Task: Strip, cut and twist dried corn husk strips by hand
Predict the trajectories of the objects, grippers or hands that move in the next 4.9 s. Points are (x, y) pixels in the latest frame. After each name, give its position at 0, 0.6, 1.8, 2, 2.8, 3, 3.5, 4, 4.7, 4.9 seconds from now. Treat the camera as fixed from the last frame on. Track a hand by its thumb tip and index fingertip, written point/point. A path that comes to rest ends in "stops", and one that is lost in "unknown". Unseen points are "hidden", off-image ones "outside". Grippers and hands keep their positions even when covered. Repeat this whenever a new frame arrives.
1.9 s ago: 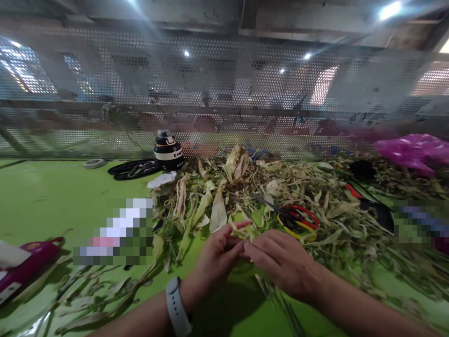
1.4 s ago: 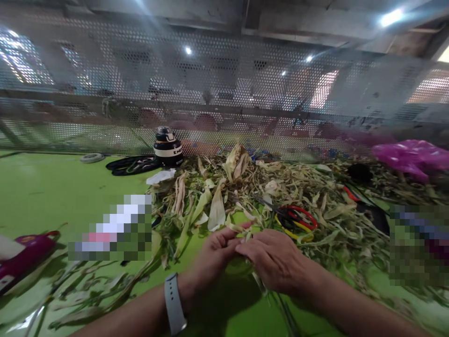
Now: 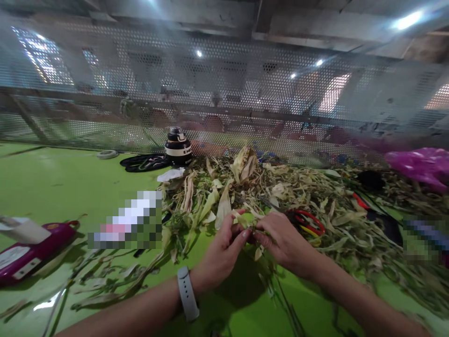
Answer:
knotted bunch of corn husk strips: (251, 230) (252, 232) (252, 227) (251, 226) (250, 226) (251, 226) (250, 226) (249, 223) stops
left hand: (255, 229)/(250, 213) (253, 231)/(250, 236) (249, 231)/(248, 240) (248, 231)/(247, 241) (248, 232)/(244, 241) (249, 233)/(245, 242) (249, 229)/(244, 240) (247, 222)/(244, 233) (243, 218)/(239, 230) (245, 223)/(242, 234)
right hand: (255, 236)/(258, 237) (263, 234)/(260, 243) (257, 232)/(254, 229) (257, 232)/(255, 230) (256, 232)/(253, 235) (256, 233)/(253, 235) (256, 231)/(252, 233) (261, 224)/(257, 222) (262, 223)/(259, 224) (266, 219)/(262, 219)

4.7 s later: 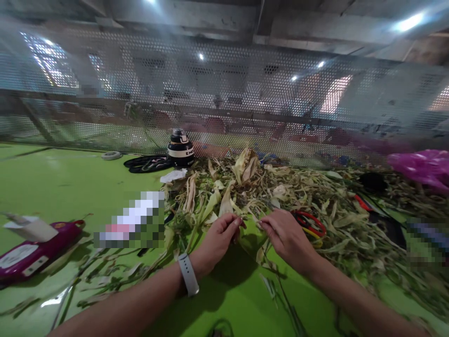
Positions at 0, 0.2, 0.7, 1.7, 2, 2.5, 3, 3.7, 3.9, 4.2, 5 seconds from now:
knotted bunch of corn husk strips: (249, 223) (251, 222) (252, 223) (253, 225) (251, 222) (250, 227) (244, 220) (236, 214) (236, 215) (236, 216) (235, 211)
left hand: (245, 219)/(240, 231) (246, 223)/(243, 234) (246, 226)/(244, 237) (251, 228)/(248, 239) (249, 223)/(245, 233) (249, 225)/(244, 236) (240, 217)/(239, 226) (232, 207)/(233, 211) (232, 207)/(232, 213) (232, 208)/(233, 216) (231, 204)/(231, 209)
right hand: (263, 224)/(260, 225) (267, 220)/(263, 220) (263, 226)/(257, 223) (262, 223)/(259, 226) (270, 215)/(267, 215) (257, 237)/(251, 230) (275, 222)/(273, 228) (298, 199)/(298, 203) (298, 206)/(297, 211) (289, 205)/(294, 209) (293, 165)/(288, 167)

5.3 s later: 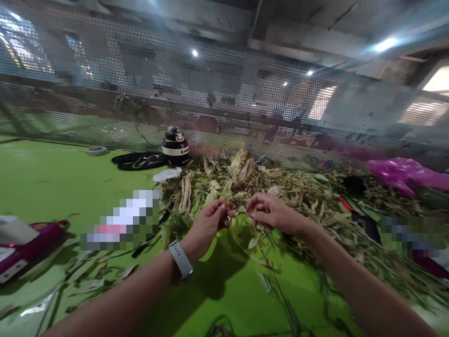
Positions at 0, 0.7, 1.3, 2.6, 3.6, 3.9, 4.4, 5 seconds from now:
knotted bunch of corn husk strips: (236, 210) (242, 221) (263, 243) (235, 218) (235, 222) (236, 225) (235, 220) (234, 226)
left hand: (232, 205)/(230, 209) (241, 216)/(240, 224) (253, 244)/(256, 254) (232, 214)/(230, 222) unknown
right hand: (249, 215)/(249, 212) (252, 224)/(248, 222) (270, 198)/(270, 202) (240, 220)/(239, 228) (235, 230)/(233, 234) (237, 228)/(240, 236) (237, 226)/(242, 235) (235, 236)/(239, 243)

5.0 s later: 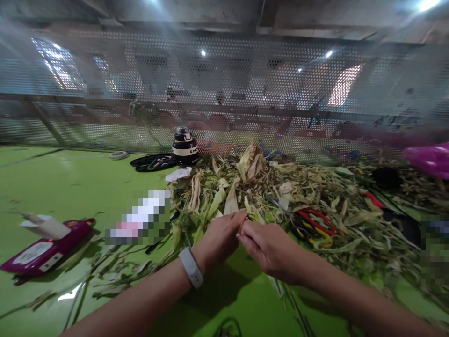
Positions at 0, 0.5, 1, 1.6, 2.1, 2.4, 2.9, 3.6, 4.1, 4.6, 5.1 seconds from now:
knotted bunch of corn husk strips: (242, 227) (272, 238) (241, 212) (243, 206) (245, 208) (242, 209) (241, 222) (250, 218) (262, 229) stops
left hand: (238, 231)/(246, 229) (256, 243)/(262, 250) (234, 202)/(235, 209) (243, 209)/(244, 208) (243, 210)/(245, 211) (241, 210)/(241, 212) (247, 215)/(247, 222) (249, 219)/(248, 216) (254, 235)/(259, 229) (257, 234)/(256, 240) (254, 232)/(258, 232)
right hand: (241, 237)/(247, 244) (258, 207)/(262, 214) (248, 230)/(254, 239) (246, 218)/(246, 213) (247, 211)/(247, 217) (249, 217)/(245, 209) (247, 231)/(242, 222) (259, 206)/(259, 209) (260, 206)/(261, 210) (254, 210)/(255, 212) (257, 201)/(257, 197)

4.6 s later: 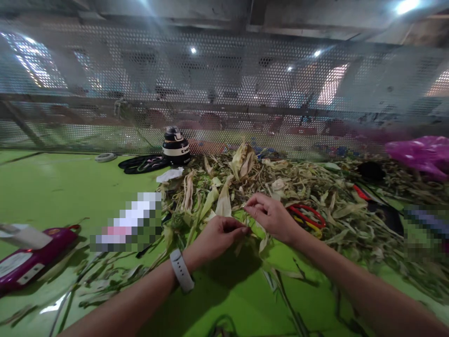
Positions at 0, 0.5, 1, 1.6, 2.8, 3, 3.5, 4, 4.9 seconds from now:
knotted bunch of corn husk strips: (250, 227) (252, 228) (255, 242) (254, 247) (247, 234) (247, 234) (250, 227) (257, 227) (246, 232)
left hand: (250, 231)/(250, 236) (246, 229)/(251, 228) (256, 237)/(254, 244) (258, 253)/(256, 262) (237, 234)/(244, 234) (238, 233)/(241, 235) (235, 231)/(237, 235) (250, 235)/(245, 246) (245, 220)/(238, 235)
right hand: (247, 207)/(247, 209) (250, 199)/(249, 195) (246, 205)/(245, 202) (241, 213)/(240, 214) (252, 235)/(239, 231) (250, 236)/(241, 232) (264, 218)/(265, 216) (253, 207)/(253, 209) (249, 221)/(251, 222)

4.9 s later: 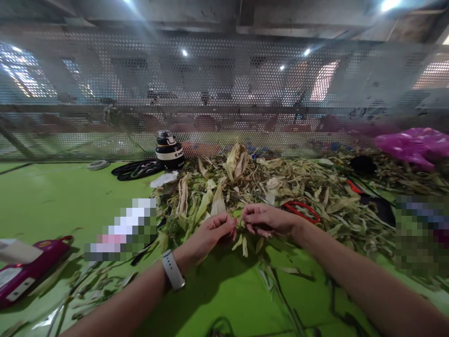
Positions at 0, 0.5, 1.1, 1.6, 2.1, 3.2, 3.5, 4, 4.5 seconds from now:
left hand: (239, 221)/(233, 236) (240, 224)/(234, 223) (243, 230)/(237, 240) (238, 223)/(237, 229) (237, 226)/(238, 221) (236, 226)/(237, 219) (234, 227)/(238, 220) (240, 227)/(238, 220) (238, 225)/(237, 222)
right hand: (243, 221)/(246, 222) (243, 214)/(247, 216) (243, 213)/(247, 214) (243, 244)/(245, 244) (241, 240)/(240, 241) (240, 223)/(240, 222) (243, 223)/(239, 225) (244, 224)/(243, 225) (244, 222)/(243, 222)

